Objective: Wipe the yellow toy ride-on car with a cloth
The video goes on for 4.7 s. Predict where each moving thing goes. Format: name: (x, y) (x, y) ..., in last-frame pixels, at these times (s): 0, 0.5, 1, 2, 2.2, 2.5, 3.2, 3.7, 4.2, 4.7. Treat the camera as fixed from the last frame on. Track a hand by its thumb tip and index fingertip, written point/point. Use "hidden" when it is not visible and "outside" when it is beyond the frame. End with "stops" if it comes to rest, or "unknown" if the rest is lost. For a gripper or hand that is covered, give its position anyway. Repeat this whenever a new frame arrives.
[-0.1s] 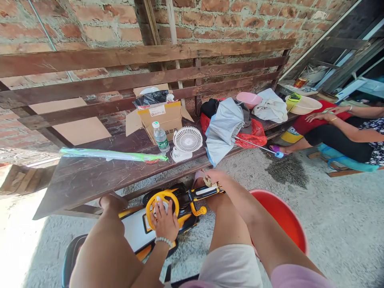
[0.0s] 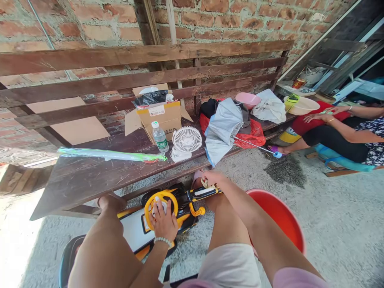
beige patterned cloth: (205, 182) (187, 188) (200, 193) (213, 187) (224, 182) (221, 186) (231, 182) (220, 187) (211, 191) (229, 187)
right hand: (210, 186)/(205, 183) (189, 186)/(189, 183) (203, 193)/(200, 191) (215, 191)/(211, 186) (227, 180)/(226, 175) (223, 176)/(223, 176) (236, 176)/(236, 176) (222, 182)/(223, 179) (212, 187)/(211, 181) (233, 176)/(234, 173)

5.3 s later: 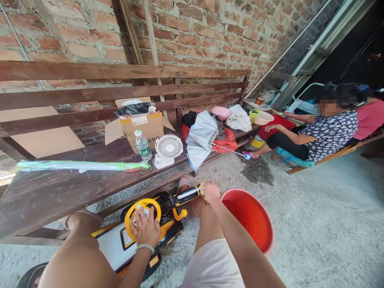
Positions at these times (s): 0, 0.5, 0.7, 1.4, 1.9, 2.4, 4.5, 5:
beige patterned cloth: (203, 190) (205, 194) (200, 202) (203, 190) (216, 186) (169, 202) (206, 197) (195, 212)
right hand: (205, 188)/(206, 185) (205, 190)/(205, 187) (199, 201)/(199, 197) (206, 181)/(207, 182) (216, 178)/(221, 177) (171, 199)/(169, 194) (203, 189)/(203, 191) (196, 208)/(191, 195)

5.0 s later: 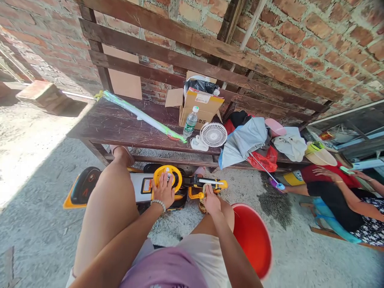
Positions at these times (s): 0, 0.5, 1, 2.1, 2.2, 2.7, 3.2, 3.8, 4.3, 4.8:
beige patterned cloth: (204, 202) (198, 205) (198, 199) (198, 200) (198, 200) (195, 200) (208, 197) (205, 198) (199, 201) (199, 203)
right hand: (207, 199)/(207, 186) (202, 200)/(201, 186) (203, 197)/(200, 183) (202, 198)/(199, 185) (202, 199)/(200, 186) (199, 192)/(199, 187) (208, 192)/(214, 186) (205, 190)/(205, 189) (203, 191)/(202, 186) (203, 194)/(204, 185)

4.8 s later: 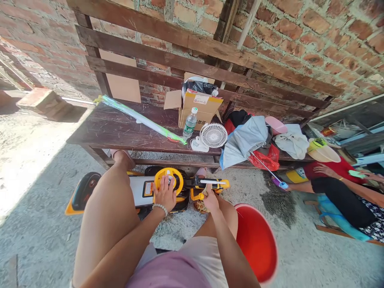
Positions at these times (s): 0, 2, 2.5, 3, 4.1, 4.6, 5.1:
beige patterned cloth: (201, 204) (213, 179) (225, 175) (220, 181) (225, 184) (203, 186) (201, 181)
right hand: (204, 195)/(205, 185) (216, 181)/(214, 179) (226, 177)/(223, 170) (223, 185)/(221, 178) (225, 184)/(224, 181) (202, 184)/(201, 186) (202, 176)/(203, 171)

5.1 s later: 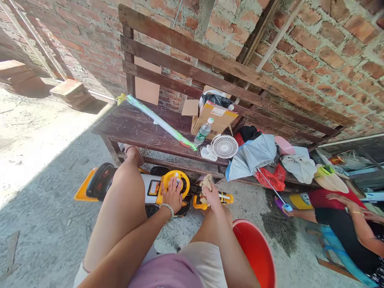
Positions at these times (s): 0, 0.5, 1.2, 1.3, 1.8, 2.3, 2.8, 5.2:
beige patterned cloth: (206, 188) (211, 204) (184, 218) (185, 219) (188, 178) (174, 218) (181, 206) hidden
right hand: (208, 183)/(210, 179) (208, 194)/(207, 194) (184, 217)/(181, 217) (186, 216)/(183, 214) (187, 182)/(189, 175) (180, 204)/(178, 206) (181, 205)/(184, 193) unknown

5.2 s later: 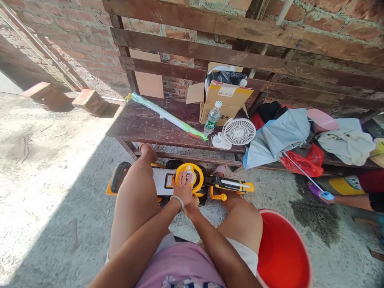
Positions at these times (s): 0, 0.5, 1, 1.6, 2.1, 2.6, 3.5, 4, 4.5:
beige patterned cloth: hidden hidden (185, 214) (214, 162) (205, 174) (210, 173) (218, 173) (241, 173) (237, 177)

